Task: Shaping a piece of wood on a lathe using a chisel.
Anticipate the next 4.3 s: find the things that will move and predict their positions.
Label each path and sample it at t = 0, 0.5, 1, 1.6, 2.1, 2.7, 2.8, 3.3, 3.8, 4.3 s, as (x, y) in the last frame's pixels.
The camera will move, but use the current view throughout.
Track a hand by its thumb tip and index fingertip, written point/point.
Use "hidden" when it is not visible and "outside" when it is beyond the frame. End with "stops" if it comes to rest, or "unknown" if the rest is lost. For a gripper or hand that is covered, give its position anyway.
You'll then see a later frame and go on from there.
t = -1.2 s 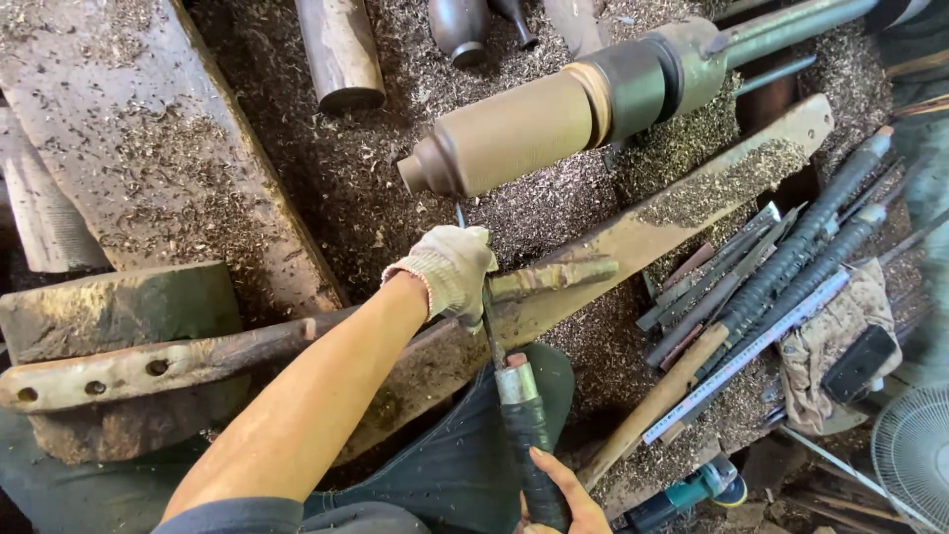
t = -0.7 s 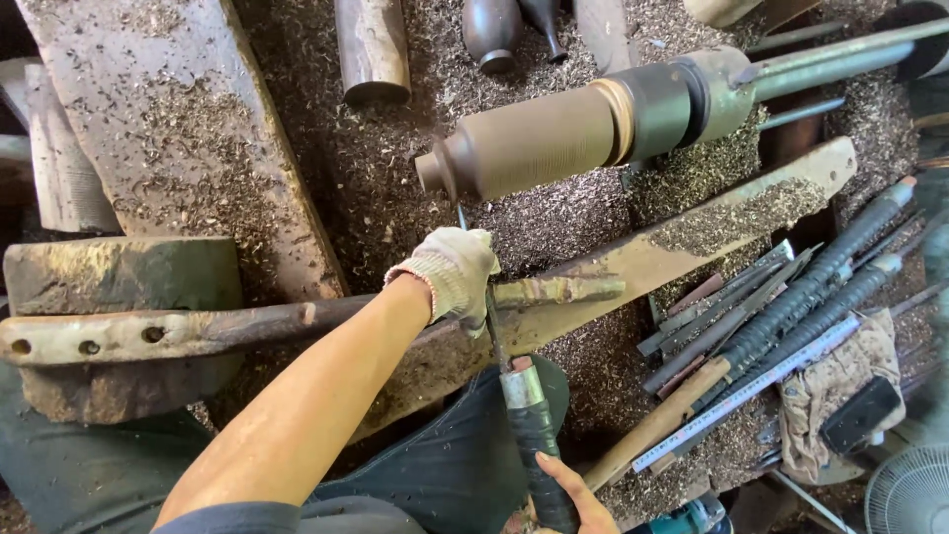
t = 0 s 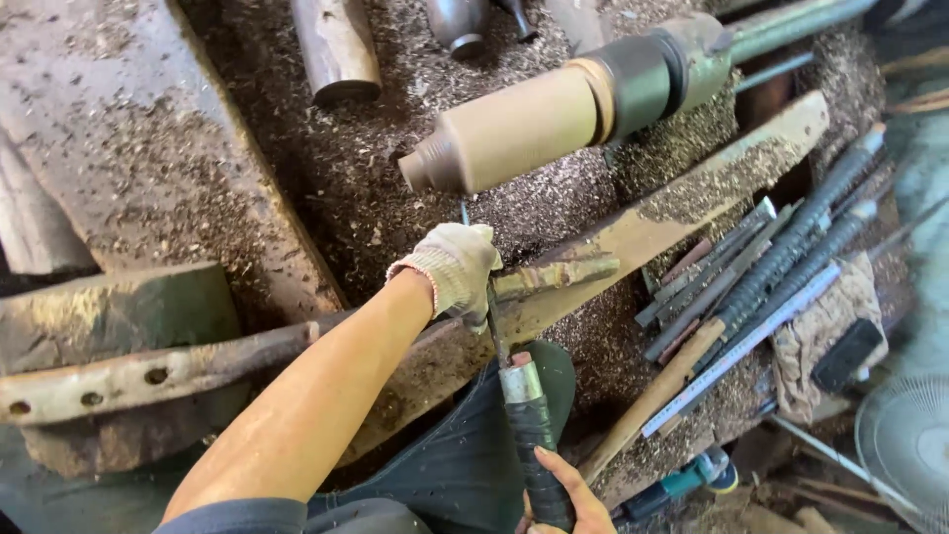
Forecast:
left hand: (472, 330)/(477, 277) (471, 336)/(474, 281) (468, 330)/(476, 270) (457, 330)/(470, 269) (457, 333)/(467, 277) (463, 331)/(468, 271) (461, 331)/(468, 271) (458, 329)/(467, 269) (451, 323)/(453, 276) (449, 326)/(452, 273)
right hand: (530, 526)/(540, 454) (527, 521)/(541, 454) (550, 509)/(553, 442) (535, 514)/(539, 444) (517, 521)/(530, 458) (549, 491)/(548, 437) (553, 497)/(551, 434) (516, 516)/(529, 446) (548, 477)/(538, 445) (548, 489)/(550, 429)

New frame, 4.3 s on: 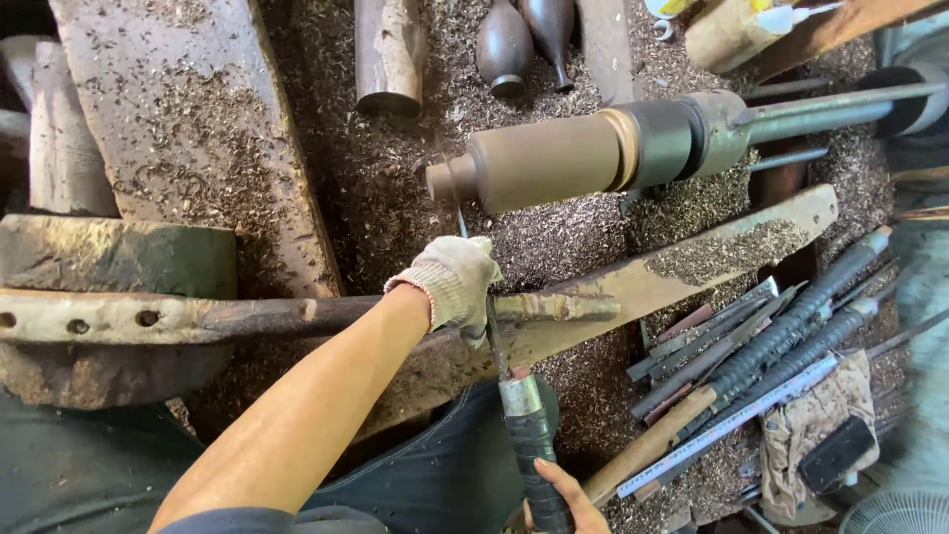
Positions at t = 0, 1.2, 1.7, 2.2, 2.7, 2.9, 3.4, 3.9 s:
left hand: (468, 339)/(477, 289) (479, 340)/(500, 284) (471, 343)/(487, 286) (469, 344)/(493, 285) (473, 341)/(489, 283) (474, 343)/(488, 285) (479, 340)/(497, 281) (478, 334)/(495, 279)
right hand: (531, 524)/(541, 464) outside/(538, 477) outside/(543, 469) outside/(529, 478) (549, 527)/(556, 463) (566, 523)/(567, 454) (534, 532)/(548, 467) outside/(544, 466)

